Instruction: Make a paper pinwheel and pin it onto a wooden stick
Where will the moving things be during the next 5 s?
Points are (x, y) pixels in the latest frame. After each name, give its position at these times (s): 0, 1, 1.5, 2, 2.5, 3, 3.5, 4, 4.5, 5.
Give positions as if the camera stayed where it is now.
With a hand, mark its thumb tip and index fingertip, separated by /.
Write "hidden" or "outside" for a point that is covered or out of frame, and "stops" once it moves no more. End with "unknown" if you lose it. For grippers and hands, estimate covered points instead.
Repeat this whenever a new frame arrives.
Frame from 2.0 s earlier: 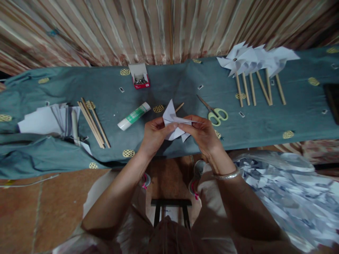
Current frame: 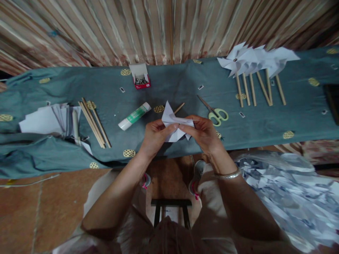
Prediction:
left hand: (182, 124)/(177, 125) (183, 126)/(178, 126) (184, 128)/(180, 127) (186, 129)/(182, 127) (185, 130)/(181, 128) (185, 130)/(182, 127) (184, 127)/(179, 127) (180, 124)/(176, 123) (181, 124)/(176, 123) (183, 126)/(178, 126)
right hand: (176, 125)/(179, 126) (175, 125)/(176, 126) (182, 117)/(182, 120) (184, 117)/(185, 120) (185, 117)/(187, 120) (182, 119)/(185, 120) (189, 110)/(186, 122) (176, 123)/(179, 123) (175, 124)/(179, 122) (176, 125)/(179, 126)

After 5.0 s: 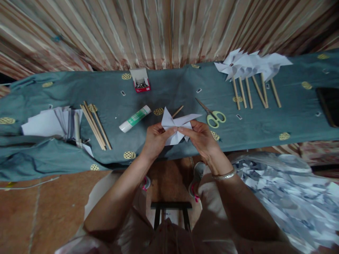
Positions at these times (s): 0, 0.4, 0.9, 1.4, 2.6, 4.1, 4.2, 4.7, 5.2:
white paper pinwheel: (177, 126) (177, 123) (177, 123) (179, 122) (194, 143) (174, 155) stops
wooden stick: (176, 113) (176, 113) (176, 113) (176, 113) (176, 132) (165, 163) stops
left hand: (182, 128)/(177, 128) (180, 125)/(177, 124) (182, 125)/(178, 126) (183, 124)/(180, 124) (179, 132)/(180, 132) (172, 160)/(170, 159) (172, 160)/(171, 159) (172, 161)/(171, 163) (172, 162)/(172, 162)
right hand: (176, 127)/(179, 128) (176, 126)/(177, 126) (176, 125)/(175, 123) (178, 124)/(179, 123) (198, 145)/(194, 142) (181, 152)/(173, 150) stops

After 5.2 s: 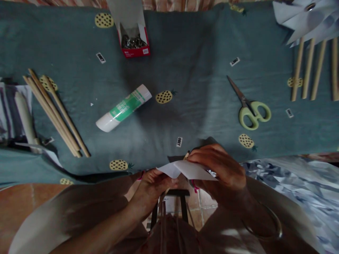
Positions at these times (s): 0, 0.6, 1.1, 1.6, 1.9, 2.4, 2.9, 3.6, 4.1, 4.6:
white paper pinwheel: (184, 169) (183, 158) (182, 154) (184, 153) (184, 154) (194, 154) (206, 132) (271, 113) (263, 106) (252, 86)
wooden stick: (171, 183) (174, 195) (178, 208) (178, 212) (177, 216) (179, 221) (188, 213) (210, 180) (207, 171) (202, 163)
left hand: (183, 181)/(180, 175) (186, 188)/(179, 175) (191, 199)/(183, 179) (192, 204)/(182, 181) (192, 205)/(183, 182) (199, 214)/(186, 178) (218, 205)/(194, 166) (242, 187)/(211, 155) (227, 178)/(206, 154) (224, 176)/(199, 146)
right hand: (198, 167)/(187, 161) (188, 157)/(185, 153) (185, 156)/(193, 156) (185, 156)/(193, 153) (185, 158)/(194, 156) (188, 170)/(193, 146) (211, 139)/(204, 132) (291, 116)/(256, 110) (280, 104)/(254, 103) (288, 98)/(248, 101)

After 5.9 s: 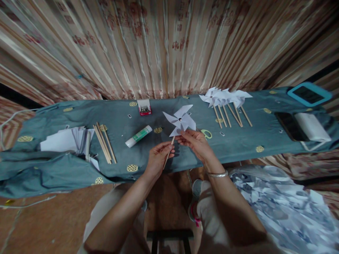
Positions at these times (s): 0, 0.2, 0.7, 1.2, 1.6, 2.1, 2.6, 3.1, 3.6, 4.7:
white paper pinwheel: (180, 120) (175, 116) (181, 120) (183, 122) (182, 121) (181, 120) (181, 120) (181, 120) (180, 119) (189, 122)
wooden stick: (172, 144) (167, 142) (172, 145) (173, 146) (172, 145) (172, 144) (172, 143) (173, 143) (172, 142) (179, 144)
left hand: (176, 145)/(173, 143) (172, 142)/(170, 140) (177, 146)/(173, 145) (178, 147)/(174, 145) (177, 146)/(173, 144) (176, 145)/(172, 143) (177, 145)/(173, 143) (177, 145)/(173, 143) (177, 144)/(173, 142) (183, 146)/(179, 145)
right hand: (180, 132)/(179, 136) (181, 132)/(179, 136) (203, 120)/(201, 123) (196, 125)/(195, 128) (194, 127)/(193, 129) (191, 127)/(190, 129) (189, 128)/(190, 130) (186, 130)/(186, 133) (196, 128)/(192, 137) (202, 124)/(201, 130)

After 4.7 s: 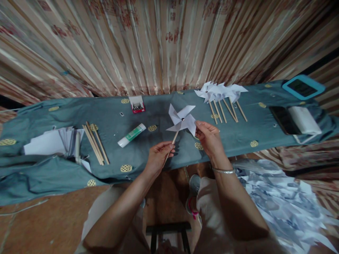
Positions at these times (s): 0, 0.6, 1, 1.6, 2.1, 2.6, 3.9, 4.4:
white paper pinwheel: (183, 119) (181, 118) (180, 117) (180, 117) (178, 116) (178, 116) (177, 115) (175, 115)
wooden stick: (173, 143) (172, 142) (171, 141) (172, 141) (169, 140) (170, 139) (169, 139) (167, 139)
left hand: (177, 144)/(174, 143) (176, 143)/(173, 142) (176, 143)/(172, 142) (176, 143)/(172, 142) (174, 142)/(170, 140) stops
right hand: (196, 122)/(195, 127) (191, 126)/(190, 129) (187, 128)/(187, 131) (183, 131)/(182, 133) (189, 127)/(187, 133) (194, 123)/(194, 125) (177, 130)/(180, 136) (177, 130)/(178, 136)

